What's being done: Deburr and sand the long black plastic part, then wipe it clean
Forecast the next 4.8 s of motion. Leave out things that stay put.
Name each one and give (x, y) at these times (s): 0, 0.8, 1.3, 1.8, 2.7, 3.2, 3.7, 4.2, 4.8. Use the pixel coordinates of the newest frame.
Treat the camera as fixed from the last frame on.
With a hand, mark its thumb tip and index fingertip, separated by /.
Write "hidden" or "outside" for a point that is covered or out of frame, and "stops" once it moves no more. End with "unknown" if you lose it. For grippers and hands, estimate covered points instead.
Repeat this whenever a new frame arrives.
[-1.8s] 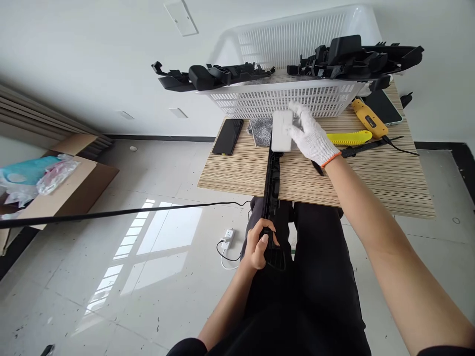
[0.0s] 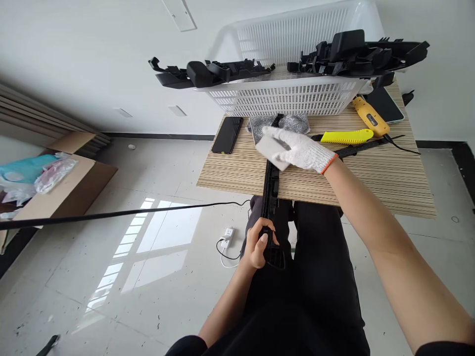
long black plastic part: (271, 190) (271, 190) (270, 191) (271, 197) (270, 196) (272, 198) (270, 200) (272, 194) (273, 194)
white and grey sanding block: (273, 151) (277, 160) (274, 156) (286, 169) (283, 181) (282, 187) (281, 187) (277, 195) (265, 200)
left hand: (266, 234)/(274, 232) (266, 235)/(275, 231) (267, 234)/(274, 231) (268, 234)/(275, 233) (274, 239)/(261, 230) (273, 237)/(263, 230) (272, 237)/(262, 231) (273, 236)/(262, 231) (270, 237)/(262, 235)
right hand: (276, 157)/(261, 127) (275, 152)/(268, 143) (272, 155)/(270, 145) (282, 177)/(283, 151) (281, 192)/(284, 182) (279, 201)/(283, 186) (283, 205)/(281, 188) (279, 195)/(280, 171) (266, 196)/(259, 176)

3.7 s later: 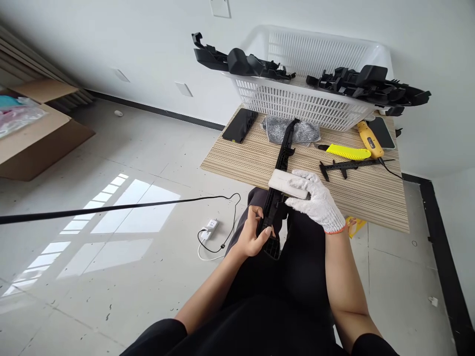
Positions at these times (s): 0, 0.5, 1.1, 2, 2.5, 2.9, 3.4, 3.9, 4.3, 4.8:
white and grey sanding block: (288, 184) (283, 190) (272, 193) (280, 182) (276, 182) (274, 193) (281, 179) (274, 191) (277, 191) (283, 177)
left hand: (272, 228)/(262, 221) (274, 227)/(263, 221) (271, 228)/(262, 225) (266, 225)/(259, 223) (264, 238)/(265, 222) (260, 251)/(279, 232) (261, 243)/(276, 234) (287, 275)/(274, 234) (291, 263)/(288, 234) (289, 264)/(281, 242)
right hand: (287, 201)/(288, 185) (286, 190)/(289, 170) (274, 189)/(269, 170) (284, 175)/(287, 157) (280, 179)/(282, 160) (277, 185)/(277, 167) (284, 176)/(289, 159) (279, 187)/(280, 168) (284, 183)/(281, 168) (292, 172)/(291, 158)

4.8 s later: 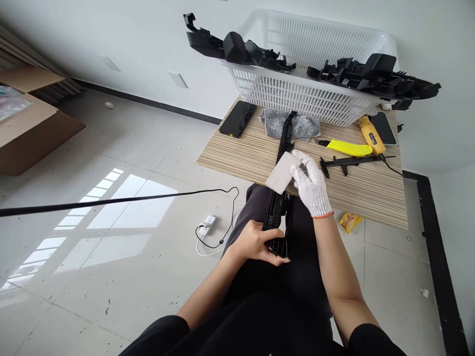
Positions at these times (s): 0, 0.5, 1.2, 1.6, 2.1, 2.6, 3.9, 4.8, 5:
white and grey sanding block: (283, 173) (272, 194) (273, 192) (278, 181) (273, 191) (277, 179) (283, 175) (278, 179) (272, 194)
left hand: (288, 261)/(280, 239) (289, 268)/(279, 240) (289, 266)/(280, 238) (292, 264)/(278, 226) (289, 256)/(276, 234) (285, 256)/(272, 236) (284, 259)/(280, 235) stops
right hand: (292, 168)/(290, 154) (280, 180)/(275, 165) (281, 181)/(276, 167) (287, 176)/(286, 162) (282, 182)/(278, 168) (286, 176)/(286, 161) (292, 172)/(291, 157) (289, 173)/(288, 160) (280, 182)/(276, 170)

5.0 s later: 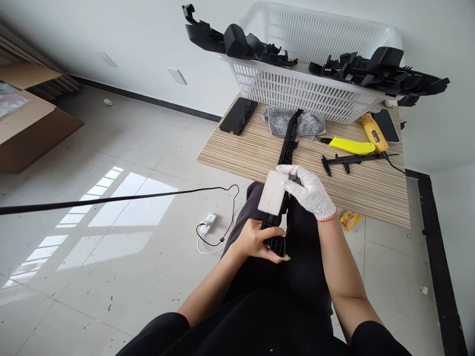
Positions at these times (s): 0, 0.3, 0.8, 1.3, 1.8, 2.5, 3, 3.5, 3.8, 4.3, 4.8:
white and grey sanding block: (273, 192) (274, 193) (281, 179) (271, 192) (278, 182) (274, 189) (283, 173) (273, 189) (273, 187) (277, 182) (283, 193)
left hand: (289, 258)/(282, 235) (289, 259)/(281, 235) (289, 259)/(281, 235) (289, 257)/(281, 235) (289, 259)/(281, 235) (289, 259)/(281, 236) (289, 258)/(281, 235) (289, 258)/(281, 235) (289, 258)/(281, 235) (288, 258)/(281, 224) (288, 256)/(278, 230)
right hand: (282, 180)/(278, 168) (283, 180)/(278, 168) (291, 172)/(288, 161) (276, 187)/(277, 169) (283, 178)/(284, 171) (281, 182)/(287, 181) (292, 172)/(295, 173) (282, 184)/(289, 184) (282, 183)/(289, 184) (285, 180)/(292, 180) (286, 177)/(309, 182)

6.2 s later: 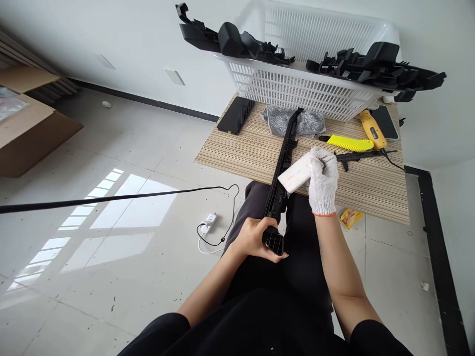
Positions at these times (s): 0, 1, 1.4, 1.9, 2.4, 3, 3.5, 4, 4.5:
white and grey sanding block: (297, 173) (288, 158) (280, 180) (279, 179) (282, 173) (274, 188) (276, 187) (281, 177) (273, 190)
right hand: (311, 158)/(311, 152) (296, 162)/(299, 161) (291, 167)/(287, 144) (275, 180)/(283, 149) (281, 171)/(288, 146) (273, 182)/(273, 160) (274, 180)/(275, 159) (280, 172)/(283, 152) (272, 182)/(272, 162)

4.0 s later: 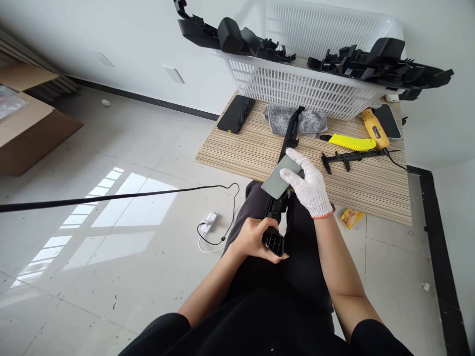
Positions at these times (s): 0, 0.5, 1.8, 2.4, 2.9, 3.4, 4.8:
white and grey sanding block: (281, 177) (274, 190) (279, 181) (277, 185) (282, 177) stops
right hand: (281, 172)/(283, 152) (273, 182)/(273, 162) (278, 175)/(280, 155) (277, 178)/(278, 158) (282, 170)/(285, 151) stops

